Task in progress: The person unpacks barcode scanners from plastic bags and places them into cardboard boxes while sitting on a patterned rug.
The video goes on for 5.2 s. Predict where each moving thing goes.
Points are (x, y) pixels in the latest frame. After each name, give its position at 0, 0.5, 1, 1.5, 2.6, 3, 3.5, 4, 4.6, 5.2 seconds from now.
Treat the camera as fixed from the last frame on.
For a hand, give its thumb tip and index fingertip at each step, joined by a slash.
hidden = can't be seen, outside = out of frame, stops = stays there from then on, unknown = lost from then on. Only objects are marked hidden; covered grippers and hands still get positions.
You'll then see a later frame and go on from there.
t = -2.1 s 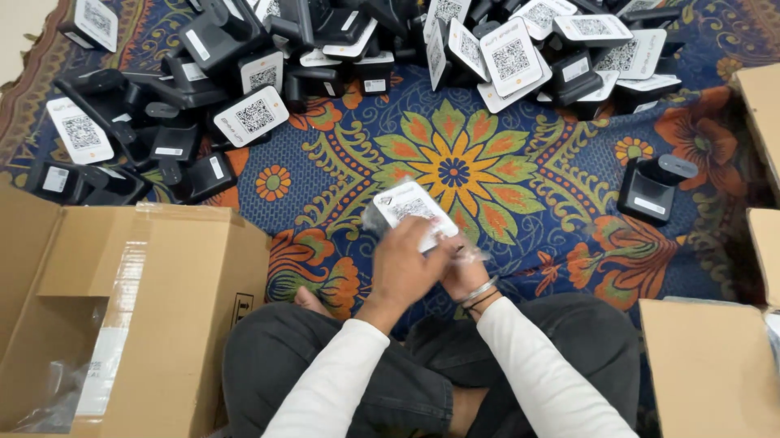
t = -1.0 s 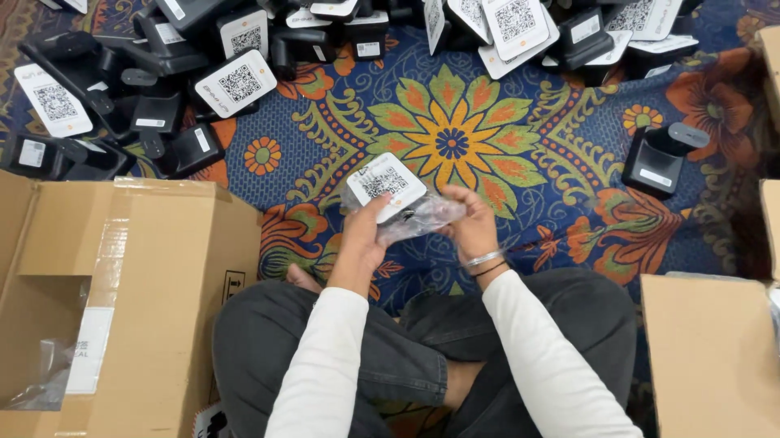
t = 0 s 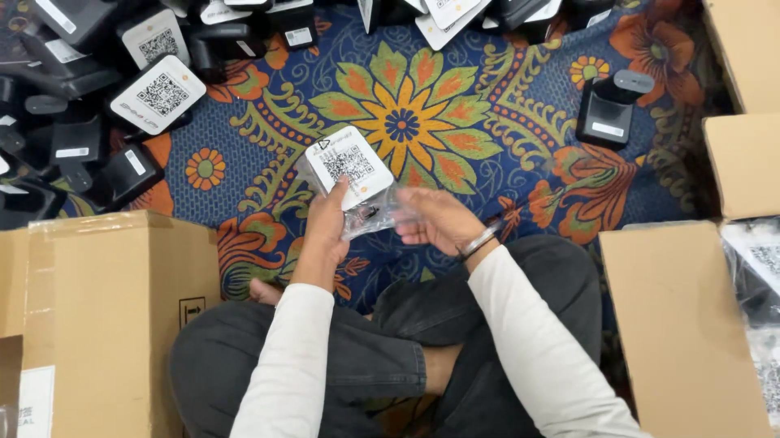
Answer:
black scanner with white QR face: (349, 167) (366, 193) (382, 216) (384, 203) outside outside outside outside hidden hidden
clear plastic bag: (363, 197) (376, 221) (383, 227) (376, 212) outside outside outside outside hidden hidden
left hand: (343, 177)/(351, 174) (369, 229)/(369, 215) (362, 243)/(351, 225) (366, 227)/(349, 228) outside outside outside (748, 235)/(769, 184) (192, 287)/(194, 298) (45, 352)/(8, 359)
right hand: (406, 192)/(399, 199) (402, 214)/(411, 228) (394, 222)/(419, 227) (397, 212)/(392, 189) outside outside outside outside (223, 322)/(224, 293) (63, 358)/(43, 348)

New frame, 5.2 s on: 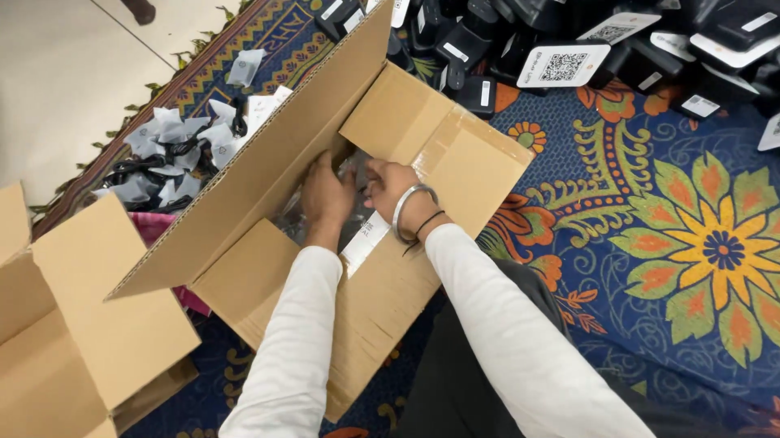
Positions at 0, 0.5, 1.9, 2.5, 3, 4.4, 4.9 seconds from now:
black scanner with white QR face: (563, 66) (563, 66) (563, 66) (563, 66) (563, 66) (699, 351) (623, 300)
clear plastic bag: hidden (364, 167) (710, 323) (704, 297) (704, 247) (667, 268) (704, 271)
left hand: (349, 167)/(327, 151) (413, 207)/(411, 201) (724, 352)/(711, 311) (671, 269)/(661, 262) (683, 228)/(662, 221) (691, 250)/(679, 255) (712, 330)/(713, 323)
right hand: (372, 186)/(364, 167) (402, 166)/(393, 165) (709, 336)/(714, 327) (746, 334)/(749, 329) (739, 260)/(755, 262) (775, 392)/(702, 352) (657, 313)/(640, 313)

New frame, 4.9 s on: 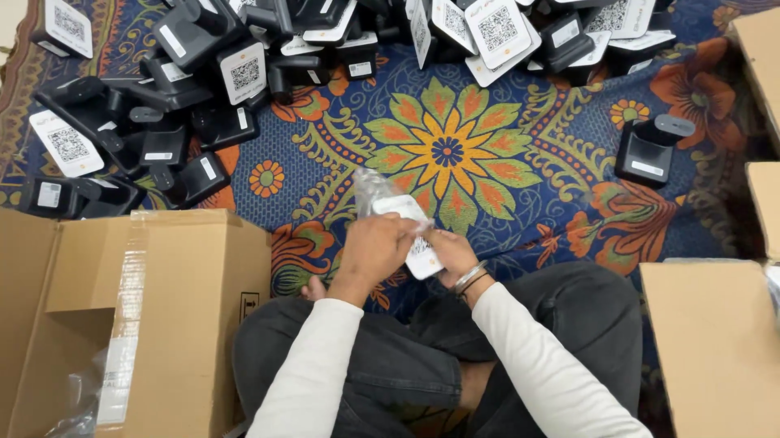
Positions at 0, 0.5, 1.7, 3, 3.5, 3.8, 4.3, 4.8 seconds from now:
black scanner with white QR face: (408, 235) (398, 209) (416, 199) (341, 195) (376, 195) (412, 207) (432, 215) (494, 184)
clear plastic bag: (375, 197) (401, 203) (419, 196) (373, 203) (400, 217) (419, 238) (427, 223) (494, 179)
left hand: (410, 232)/(413, 225) (410, 223)/(384, 187) (443, 238)/(452, 215) (344, 195)/(351, 192) (374, 196)/(377, 190) (416, 229)/(417, 219) (421, 232)/(403, 228) (479, 205)/(485, 194)
right hand: (417, 232)/(415, 238) (422, 228)/(414, 215) (435, 238)/(422, 219) (432, 258)/(434, 260) (475, 239)/(473, 230) (438, 239)/(438, 245) (450, 224)/(457, 193) (509, 249)/(524, 218)

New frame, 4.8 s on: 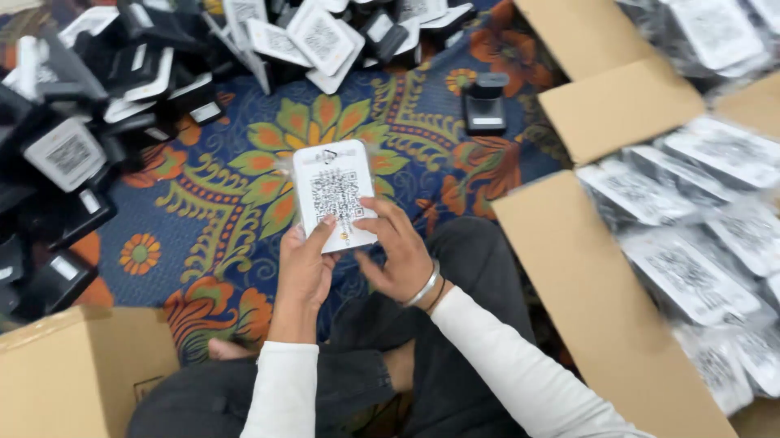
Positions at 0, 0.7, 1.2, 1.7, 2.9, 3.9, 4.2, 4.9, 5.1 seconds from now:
black scanner with white QR face: (335, 196) (755, 198) (738, 176) (657, 170) hidden hidden hidden hidden hidden
clear plastic bag: (329, 192) (750, 192) (738, 176) (656, 171) hidden hidden hidden hidden hidden
clear plastic bag: hidden hidden hidden hidden hidden outside (94, 336) (317, 195) (312, 188)
left hand: (329, 219)/(335, 207) (702, 204)/(725, 169) (706, 184)/(722, 151) (675, 206)/(661, 133) (10, 367)/(16, 360) outside (77, 379)/(40, 357) (282, 230)/(233, 200) (265, 226)/(258, 221)
right hand: (365, 251)/(358, 221) outside (738, 195)/(771, 202) (699, 157)/(696, 180) (131, 371)/(124, 345) outside (95, 314)/(106, 310) (322, 212)/(315, 205) (319, 212)/(310, 204)

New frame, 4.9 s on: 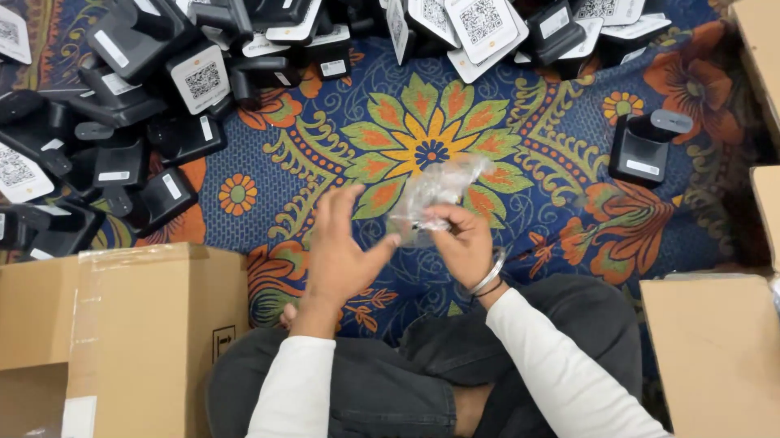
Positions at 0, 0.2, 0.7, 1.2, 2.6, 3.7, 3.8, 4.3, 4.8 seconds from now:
black scanner with white QR face: (136, 36) (136, 36) (136, 36) (136, 36) (128, 55) (376, 276) (384, 259) (381, 238) (389, 226)
clear plastic bag: (434, 197) (436, 190) (378, 219) (390, 242) (164, 184) (321, 231) (314, 218) (339, 225) (363, 208)
left hand: (395, 231)/(358, 186) (369, 215)/(363, 207) (353, 226)/(354, 217) (361, 242)/(352, 232) (133, 193)/(126, 191) (319, 200)/(305, 219) (298, 194)/(294, 209) (327, 192)/(344, 197) (399, 256)/(396, 246)
right hand: (433, 218)/(428, 208) (434, 219)/(428, 208) (415, 239)/(417, 231) (426, 242)/(437, 240) (156, 53)/(152, 10) (398, 268)/(401, 238) (409, 256)/(409, 241) (408, 248)/(397, 230) (420, 236)/(414, 233)

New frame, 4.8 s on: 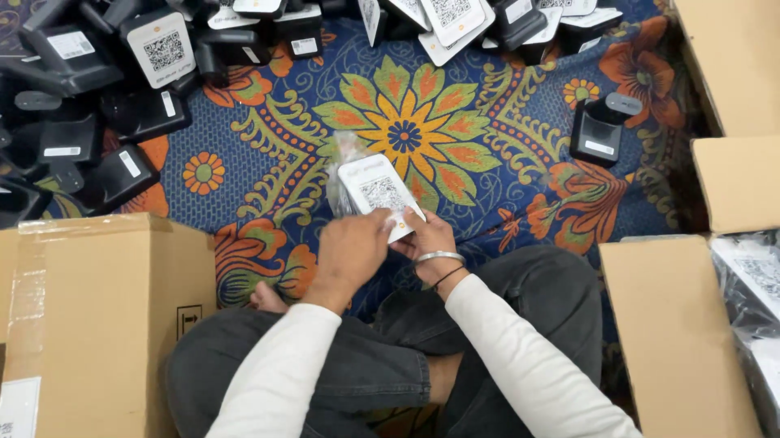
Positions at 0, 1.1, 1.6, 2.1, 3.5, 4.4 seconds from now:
black scanner with white QR face: (379, 197) (380, 183) (359, 212) (405, 179) (367, 204) (369, 185)
clear plastic bag: (353, 176) (409, 184) (381, 203) (408, 203) (386, 238) (361, 198)
left hand: (390, 225)/(386, 216) (428, 221)/(427, 218) (423, 228)/(430, 218) (422, 266)/(425, 258) (365, 216)/(372, 216) (380, 220)/(368, 224)
right hand: (408, 209)/(402, 208) (411, 222)/(409, 219) (401, 238)/(399, 222) (425, 203)/(412, 195) (425, 205)/(402, 224) (392, 205)/(380, 179)

